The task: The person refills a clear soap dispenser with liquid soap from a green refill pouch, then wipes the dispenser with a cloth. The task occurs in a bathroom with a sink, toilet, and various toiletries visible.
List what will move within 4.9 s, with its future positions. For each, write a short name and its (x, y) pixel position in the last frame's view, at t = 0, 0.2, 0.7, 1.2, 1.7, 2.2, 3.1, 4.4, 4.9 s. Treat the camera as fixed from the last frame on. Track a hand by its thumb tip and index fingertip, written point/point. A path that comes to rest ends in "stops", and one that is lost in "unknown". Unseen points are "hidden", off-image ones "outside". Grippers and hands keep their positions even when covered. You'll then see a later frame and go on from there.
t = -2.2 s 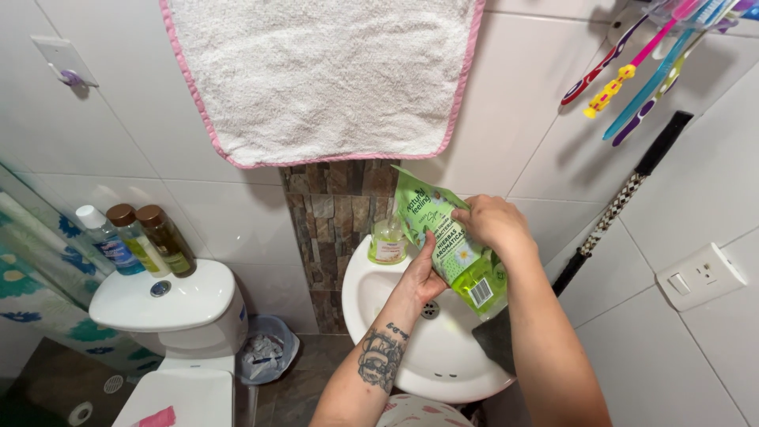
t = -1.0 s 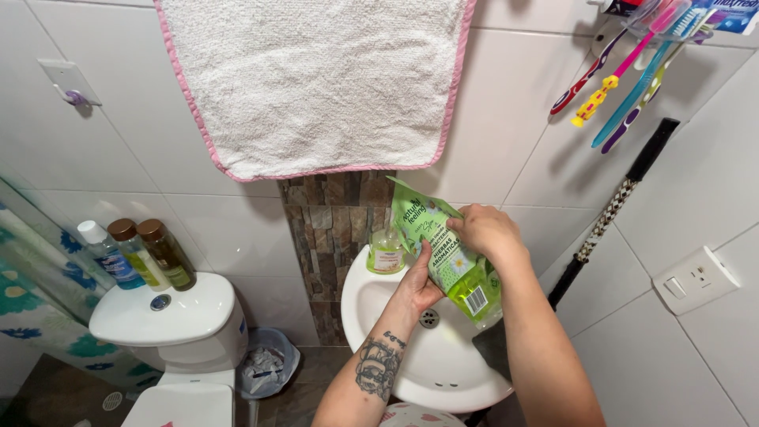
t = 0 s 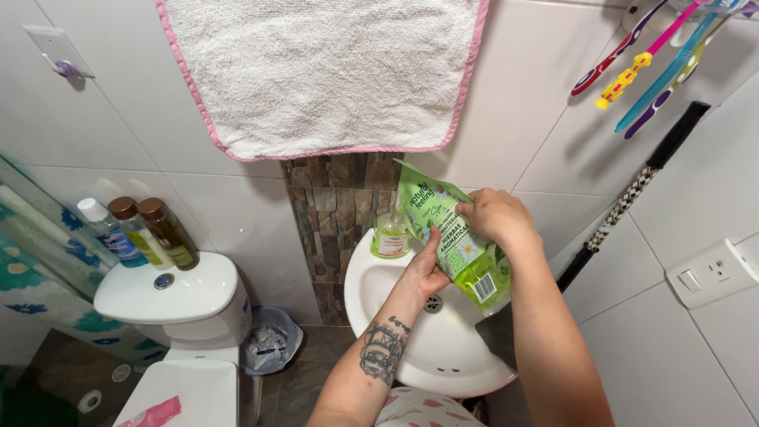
right hand: (458, 208)/(463, 207) (458, 209)/(464, 208) (456, 241)/(459, 209) (459, 239)/(457, 201) (460, 238)/(458, 200) (460, 236)/(460, 199) (460, 237)/(459, 201) (458, 243)/(456, 205) (460, 244)/(460, 214)

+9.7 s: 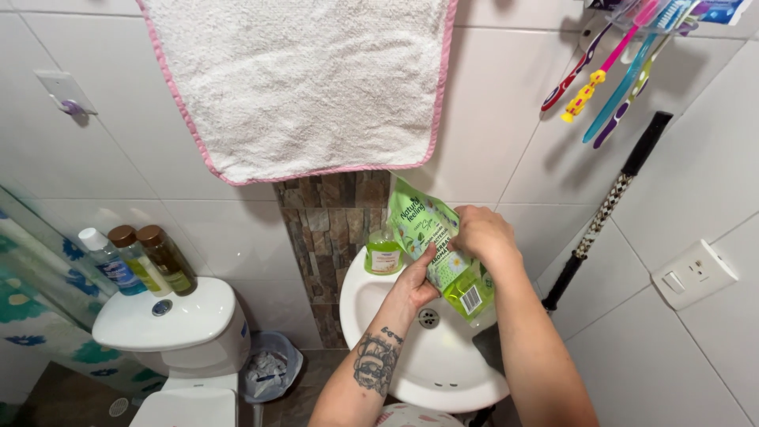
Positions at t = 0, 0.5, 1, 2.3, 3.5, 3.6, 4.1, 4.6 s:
left hand: (432, 243)/(446, 244) (433, 243)/(447, 243) (430, 241)/(447, 240) (417, 235)/(453, 238) stops

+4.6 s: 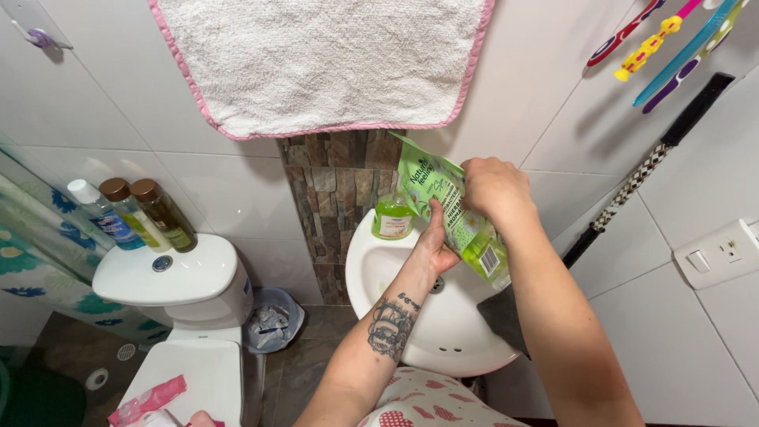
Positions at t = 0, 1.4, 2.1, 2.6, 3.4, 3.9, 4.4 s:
left hand: (431, 198)/(470, 201) (433, 202)/(469, 206) (430, 204)/(465, 206) (453, 216)/(464, 209) (444, 206)/(466, 203) stops

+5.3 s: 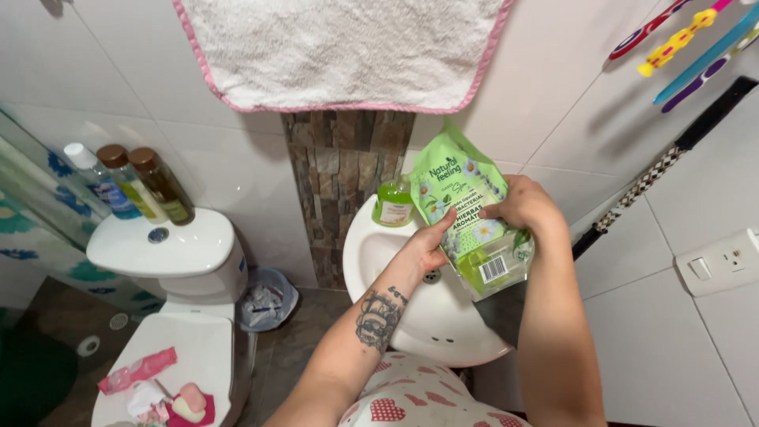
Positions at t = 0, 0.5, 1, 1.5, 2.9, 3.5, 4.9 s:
green soap refill pouch: (467, 215) (463, 225) (457, 239) (462, 236) (472, 202) stops
left hand: (453, 207)/(467, 211) (448, 221)/(455, 221) (434, 225)/(445, 229) (434, 218)/(446, 224) (439, 203)/(439, 196) (437, 205)/(439, 201) (428, 198)/(438, 197)
right hand: (484, 216)/(491, 192) (475, 237)/(481, 223) (470, 249)/(475, 239) (473, 248)/(477, 241) (488, 263)/(496, 244) (499, 264)/(519, 241) (491, 251)/(537, 230)

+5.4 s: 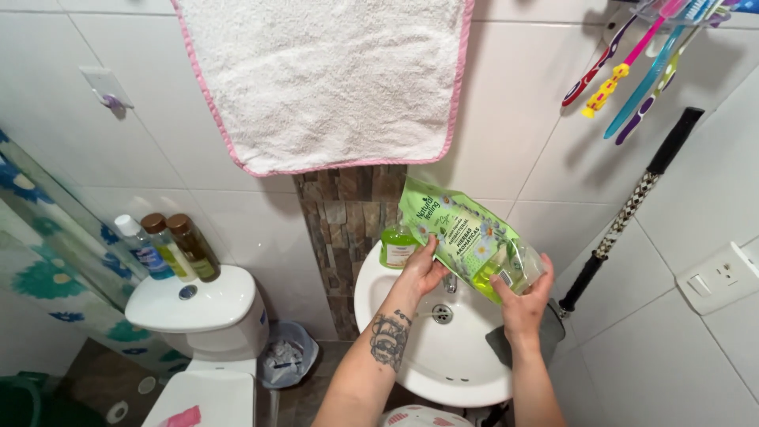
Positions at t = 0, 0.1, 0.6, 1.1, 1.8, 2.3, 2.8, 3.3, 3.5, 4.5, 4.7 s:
right hand: (494, 277)/(541, 254) (494, 277)/(542, 254) (492, 275)/(543, 249) (491, 275)/(542, 247) (496, 275)/(548, 248) (498, 270)/(546, 240) (499, 264)/(547, 232) (498, 260)/(544, 227) stops

